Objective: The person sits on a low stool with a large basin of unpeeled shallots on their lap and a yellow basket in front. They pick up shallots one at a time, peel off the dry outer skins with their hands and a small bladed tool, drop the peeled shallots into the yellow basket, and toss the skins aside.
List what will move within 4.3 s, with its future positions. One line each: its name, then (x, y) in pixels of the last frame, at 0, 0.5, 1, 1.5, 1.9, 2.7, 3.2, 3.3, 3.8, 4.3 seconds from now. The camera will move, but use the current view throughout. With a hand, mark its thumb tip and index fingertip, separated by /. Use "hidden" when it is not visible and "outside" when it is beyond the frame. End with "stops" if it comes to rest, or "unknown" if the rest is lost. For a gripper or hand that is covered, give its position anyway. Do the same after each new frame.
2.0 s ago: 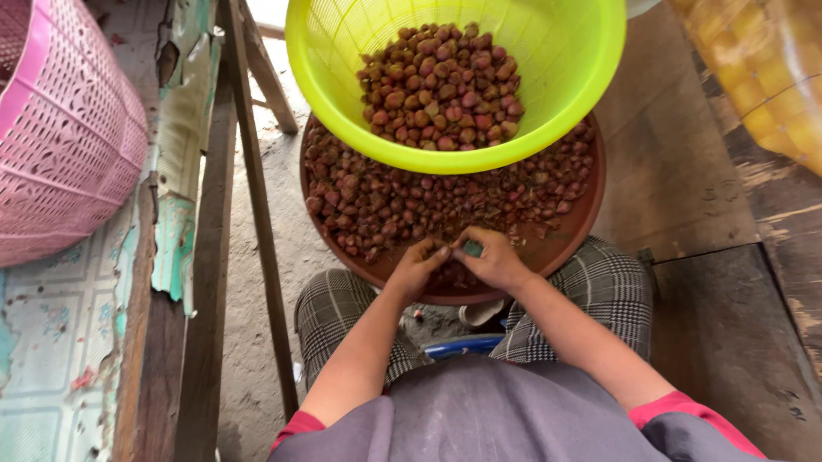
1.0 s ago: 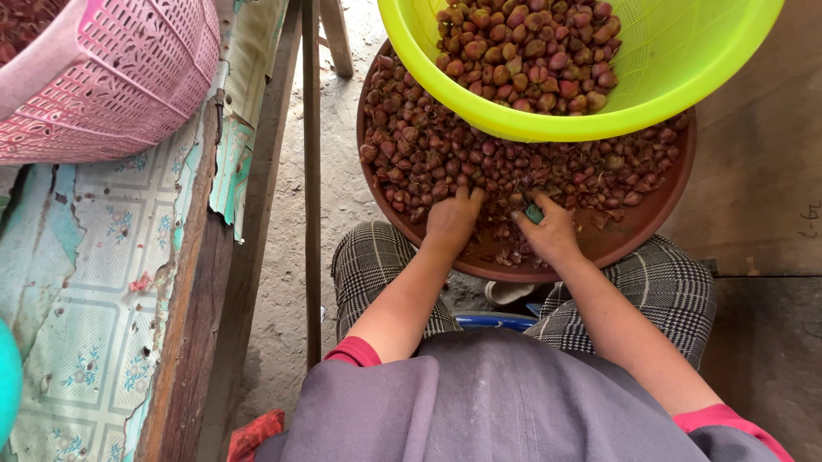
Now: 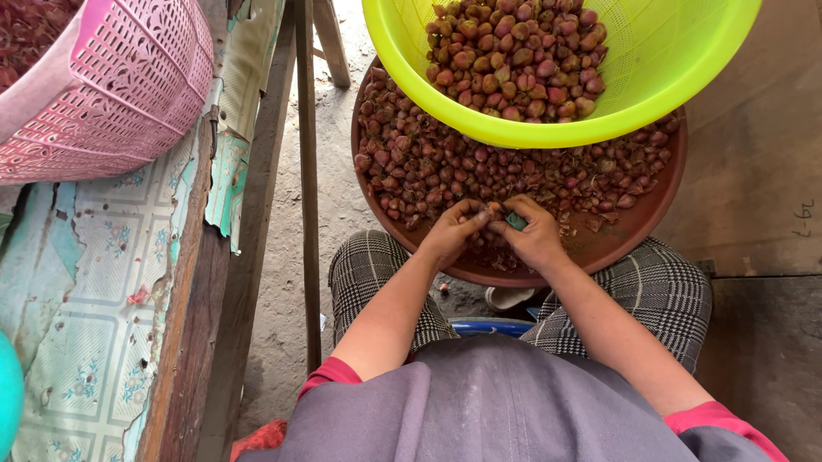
small knife with teal handle: (514, 219) (529, 206) (498, 215) (498, 218) (509, 216) (508, 214) (507, 213) (504, 217) (512, 213) (530, 207)
left hand: (487, 213)/(490, 209) (487, 218)/(489, 202) (472, 206)/(475, 199) (475, 210)/(478, 206) (483, 219)/(484, 214) (488, 222)/(482, 201) (491, 222)/(483, 209) (490, 219)/(484, 209) (492, 221)/(490, 204) (496, 222)/(494, 206)
right hand: (489, 222)/(495, 207) (504, 205)/(511, 198) (492, 222)/(491, 199) (490, 219)/(488, 207) (499, 212)/(499, 207) (507, 210)/(503, 200) (505, 219)/(499, 200) (502, 220)/(496, 205) (515, 209)/(506, 200) (510, 210)/(509, 207)

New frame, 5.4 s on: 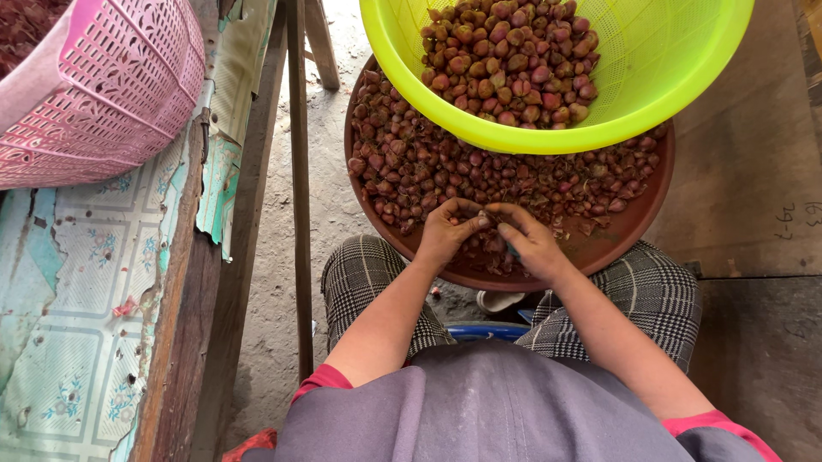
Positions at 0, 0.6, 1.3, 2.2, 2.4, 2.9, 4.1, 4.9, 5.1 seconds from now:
small knife with teal handle: (501, 222) (503, 221) (540, 212) (515, 226) (523, 231) (530, 242) (502, 227) (510, 226) (509, 225)
left hand: (485, 219)/(481, 210) (485, 219)/(481, 210) (453, 200)/(450, 199) (488, 231)/(486, 227) (485, 231)/(487, 227) (500, 236)/(499, 241) (463, 239)/(465, 228) (488, 238)/(479, 229) (484, 236)/(479, 227)
right hand: (504, 226)/(493, 209) (505, 223)/(495, 210) (519, 211)/(528, 193) (496, 226)/(501, 221) (502, 237)/(512, 205) (506, 239)/(512, 215) (492, 234)/(498, 213) (483, 226)/(488, 217) (485, 225)/(486, 214)

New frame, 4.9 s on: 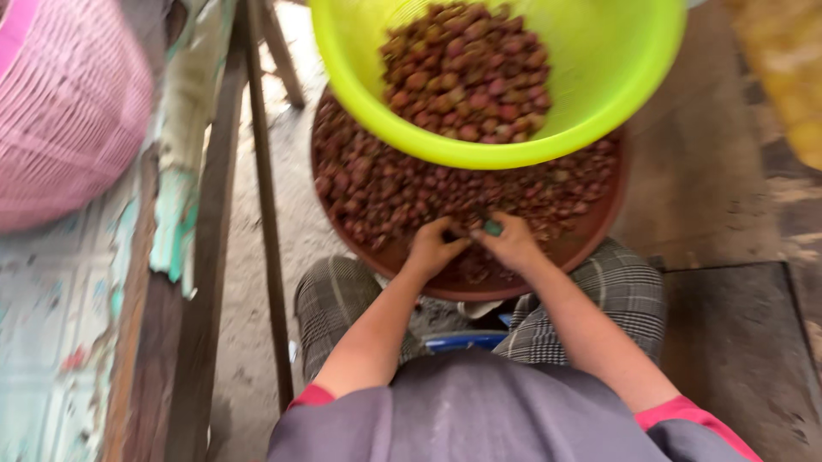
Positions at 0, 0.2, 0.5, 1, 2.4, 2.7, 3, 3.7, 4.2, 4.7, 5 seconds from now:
small knife with teal handle: (492, 227) (491, 226) (483, 233) (494, 218) (472, 231) (478, 224) (505, 212) (452, 223) (470, 229) (465, 236) (477, 240)
left hand: (470, 241)/(460, 233) (466, 240)/(460, 232) (458, 234)/(457, 231) (415, 203)/(435, 219) (446, 226)/(444, 228) (455, 239)/(454, 233) (427, 220)/(429, 219) (420, 221)/(419, 215) (446, 230)/(444, 223) (449, 235)/(447, 226) (451, 236)/(449, 229)
right hand: (465, 229)/(469, 220) (467, 229)/(467, 217) (460, 235)/(458, 224) (470, 217)/(477, 199) (451, 238)/(453, 199) (453, 230)/(455, 201) (482, 215)/(488, 195) (437, 225)/(442, 211) (447, 230)/(449, 220) (459, 239)/(452, 224) (466, 233)/(458, 223)

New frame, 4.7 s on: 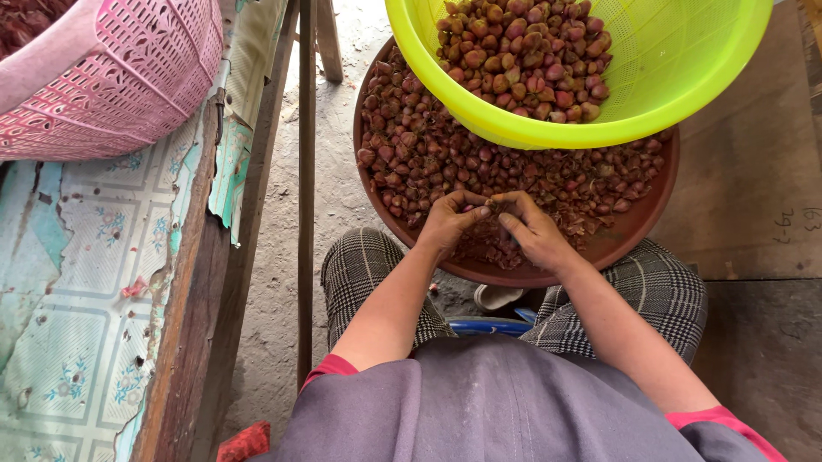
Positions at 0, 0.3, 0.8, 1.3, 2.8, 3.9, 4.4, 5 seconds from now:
small knife with teal handle: (507, 210) (519, 217) (533, 205) (519, 219) (504, 221) (518, 223) (522, 220) (531, 215)
left hand: (488, 210)/(486, 201) (489, 212)/(487, 205) (464, 197)/(463, 192) (456, 209)/(459, 199) (485, 217)/(480, 209) (487, 220)/(482, 217) (485, 216)/(485, 218) (491, 220)/(488, 216)
right hand: (501, 213)/(494, 197) (509, 207)/(500, 198) (518, 200)/(515, 189) (493, 210)/(504, 196) (499, 222)/(494, 201) (491, 228)/(501, 190) (496, 221)/(504, 186) (504, 212)/(509, 201)

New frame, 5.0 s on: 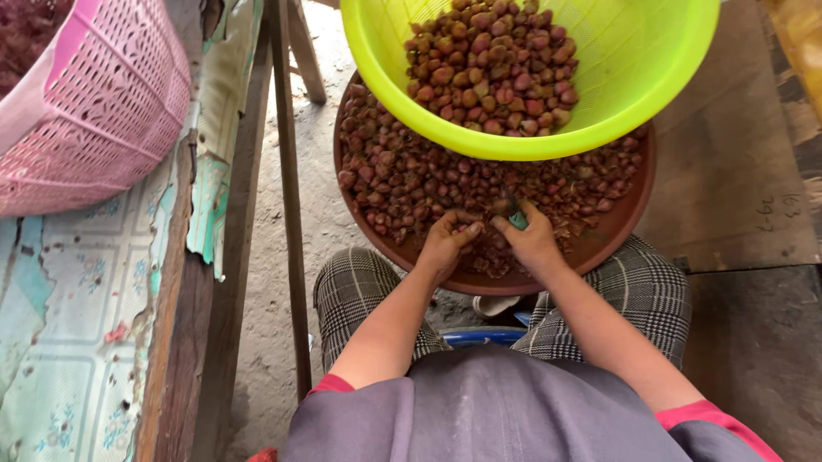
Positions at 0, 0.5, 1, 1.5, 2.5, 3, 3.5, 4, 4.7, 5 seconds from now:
small knife with teal handle: (516, 218) (507, 225) (525, 218) (515, 221) (511, 239) hidden hidden hidden (524, 268) (529, 274)
small red shallot: (480, 226) (480, 223) (497, 226) (490, 225) (486, 220) (524, 232) (533, 231) (525, 247) (501, 250) (496, 247)
left hand: (478, 226)/(475, 222) (481, 225)/(476, 224) (492, 233)/(490, 222) (485, 228)/(483, 218) (479, 221)/(479, 212) (518, 230)/(514, 221) (525, 228)/(523, 218) (523, 243)/(521, 231) (497, 247)/(497, 239) (488, 247)/(488, 237)
right hand: (489, 217)/(493, 205) (483, 227)/(486, 221) (498, 216)/(502, 208) (491, 220)/(492, 216) (500, 224)/(489, 210) (539, 241)/(529, 225) (548, 236)/(538, 220) (557, 248)/(545, 233) (518, 257)/(506, 241) (521, 256)/(508, 236)

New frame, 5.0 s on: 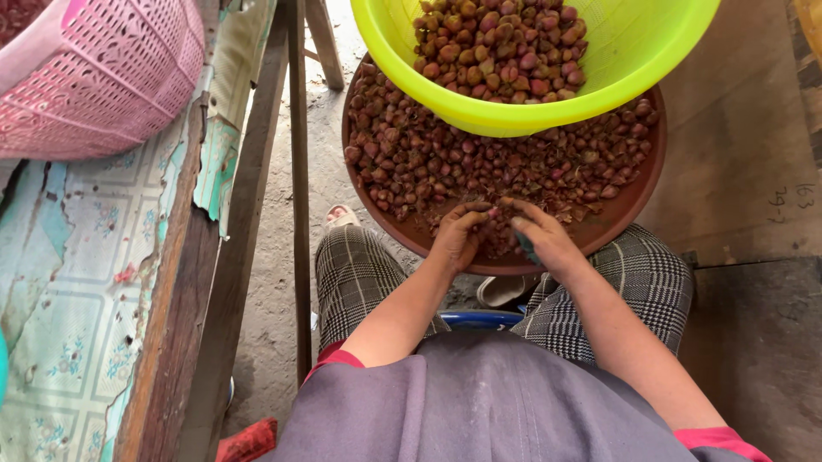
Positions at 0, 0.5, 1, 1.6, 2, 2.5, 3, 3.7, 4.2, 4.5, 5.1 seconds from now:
small knife with teal handle: (523, 239) (526, 234) (526, 224) (525, 212) (525, 211) (507, 212) (524, 208) (545, 207) (526, 216) (524, 220) (543, 209)
handful of red shallots: hidden hidden hidden (500, 213) (499, 217) (493, 206) (503, 208) (514, 216) (495, 227) (494, 232) hidden
left hand: (485, 213)/(486, 203) (471, 188)/(471, 193) (453, 190)/(454, 182) (498, 214)/(493, 210) (496, 218)/(494, 214) (491, 203)/(490, 203) (499, 213)/(499, 207) (510, 217)/(511, 213) (496, 199)/(500, 201) (489, 203)/(501, 217) unknown
right hand: (516, 220)/(505, 201) (518, 211)/(509, 199) (512, 202)/(515, 193) (509, 217)/(515, 192) (507, 215)/(508, 191) (505, 216)/(506, 197) (512, 206)/(508, 199) (521, 205)/(523, 201) (506, 214)/(509, 195) (503, 218)/(508, 195) (525, 204)/(522, 182)

